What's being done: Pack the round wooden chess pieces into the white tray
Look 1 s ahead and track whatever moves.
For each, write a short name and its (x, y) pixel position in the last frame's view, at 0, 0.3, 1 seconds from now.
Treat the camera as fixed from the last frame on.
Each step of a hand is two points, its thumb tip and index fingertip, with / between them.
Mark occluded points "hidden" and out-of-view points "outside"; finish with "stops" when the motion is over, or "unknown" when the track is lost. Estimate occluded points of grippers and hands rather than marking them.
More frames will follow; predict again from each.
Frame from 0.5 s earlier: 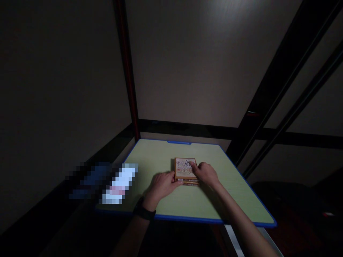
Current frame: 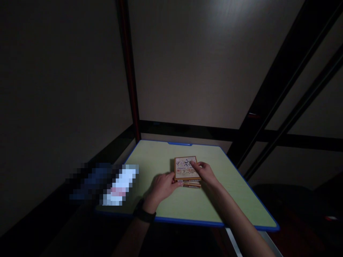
printed chess box lid: (186, 168) (188, 159) (175, 152)
left hand: (181, 183)/(177, 182) (175, 171)/(172, 166) (167, 148)/(177, 146)
right hand: (190, 161)/(195, 168) (192, 153)/(195, 160) (176, 163)/(174, 141)

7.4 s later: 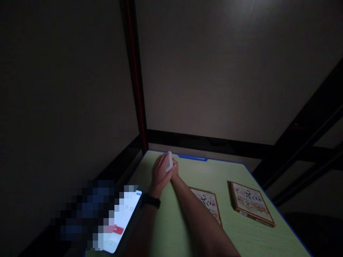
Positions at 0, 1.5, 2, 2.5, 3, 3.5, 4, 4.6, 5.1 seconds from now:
printed chess box lid: (252, 203) (252, 203) (252, 203) (252, 203) (252, 203) (252, 203) (252, 203) (246, 197) (244, 190)
white square tray: (169, 162) (154, 159) (145, 158) (140, 158) (141, 159) (143, 158) (181, 160) (199, 172) (199, 172)
bunch of round wooden chess pieces: hidden (165, 160) (164, 162) (162, 172) (163, 174) (163, 176) (161, 171) stops
left hand: (172, 166)/(169, 153) (159, 165)/(152, 152) (152, 163)/(143, 150) (144, 160)/(137, 155) (142, 158)/(138, 155) (144, 158)/(143, 156) (179, 165)/(173, 155) (208, 236)/(208, 196) (208, 242)/(210, 195)
right hand: (162, 158)/(162, 155) (158, 172)/(155, 166) (156, 176)/(153, 170) (166, 155)/(164, 156) (161, 157)/(159, 156) (159, 157)/(157, 161) (190, 166)/(186, 166) (232, 199)/(238, 190) unknown

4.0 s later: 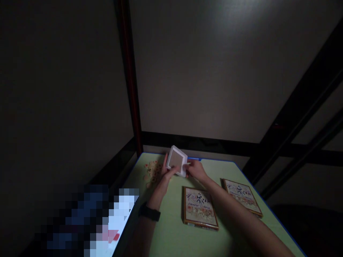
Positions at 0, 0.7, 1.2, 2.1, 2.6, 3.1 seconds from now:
printed chess box lid: (241, 196) (238, 192) (235, 184) (231, 172) stops
printed chess box lid: (199, 207) (199, 207) (199, 207) (204, 206) (235, 202) (241, 207)
white square tray: (177, 161) (195, 172) stops
white square tray: hidden hidden hidden (207, 237) (207, 237) (199, 225)
bunch of round wooden chess pieces: hidden hidden hidden (210, 241) (210, 241) (199, 229)
left hand: (175, 165)/(169, 156) (204, 233)/(203, 194) (205, 239)/(205, 193) (195, 250)/(183, 186) outside/(187, 196) (180, 204)/(178, 193)
right hand: (185, 167)/(182, 166) (225, 195)/(231, 186) unknown

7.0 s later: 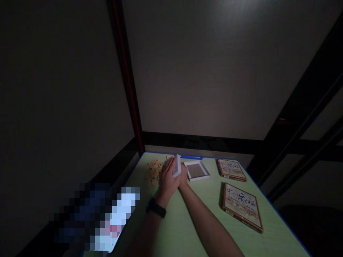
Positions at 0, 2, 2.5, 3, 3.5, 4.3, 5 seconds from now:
white square tray: (177, 166) (151, 158) (189, 172) (205, 166) stops
left hand: (179, 171)/(178, 158) (147, 159)/(149, 159) (189, 175)/(190, 172) (194, 184)/(199, 179) (192, 184)/(196, 179) (197, 186)/(196, 177) (194, 203)/(193, 203)
right hand: (170, 163)/(171, 162) (155, 191)/(154, 180) unknown

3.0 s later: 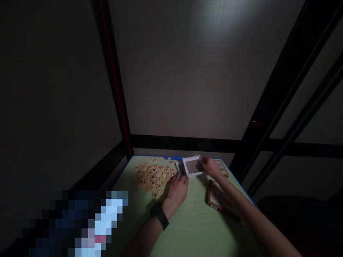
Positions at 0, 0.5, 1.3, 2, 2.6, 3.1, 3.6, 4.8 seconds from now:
left hand: (183, 183)/(188, 179) (181, 183)/(184, 179) (185, 186)/(185, 177) (183, 202)/(182, 203) (183, 202)/(182, 203) (182, 203)/(182, 204) (161, 180)/(161, 180) (152, 190)/(156, 189)
right hand: (203, 162)/(201, 163) (198, 163)/(197, 165) (193, 158)/(190, 156) (168, 161)/(167, 159) (159, 159)/(158, 161) (153, 164)/(149, 167) (174, 185)/(170, 182) (165, 185)/(166, 188)

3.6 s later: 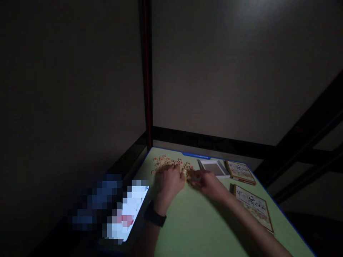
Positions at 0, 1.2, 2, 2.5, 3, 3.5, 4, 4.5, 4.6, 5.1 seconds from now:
bunch of round wooden chess pieces: (184, 169) (183, 171) (181, 171) (181, 171) (181, 171) (177, 174) stops
left hand: (182, 176)/(181, 175) (172, 183)/(174, 184) (170, 183)/(172, 181) (171, 180)/(174, 177) (168, 178)/(170, 178) (164, 179)/(165, 180) (167, 181)/(169, 185) (166, 181)/(169, 179) stops
right hand: (195, 183)/(190, 179) (185, 181)/(185, 184) (182, 179)/(180, 178) (182, 181)/(178, 179) (182, 181)/(179, 180) (180, 176)/(176, 176) (181, 176)/(176, 174) (183, 174)/(181, 177) (183, 173)/(181, 174) (181, 176)/(180, 178)

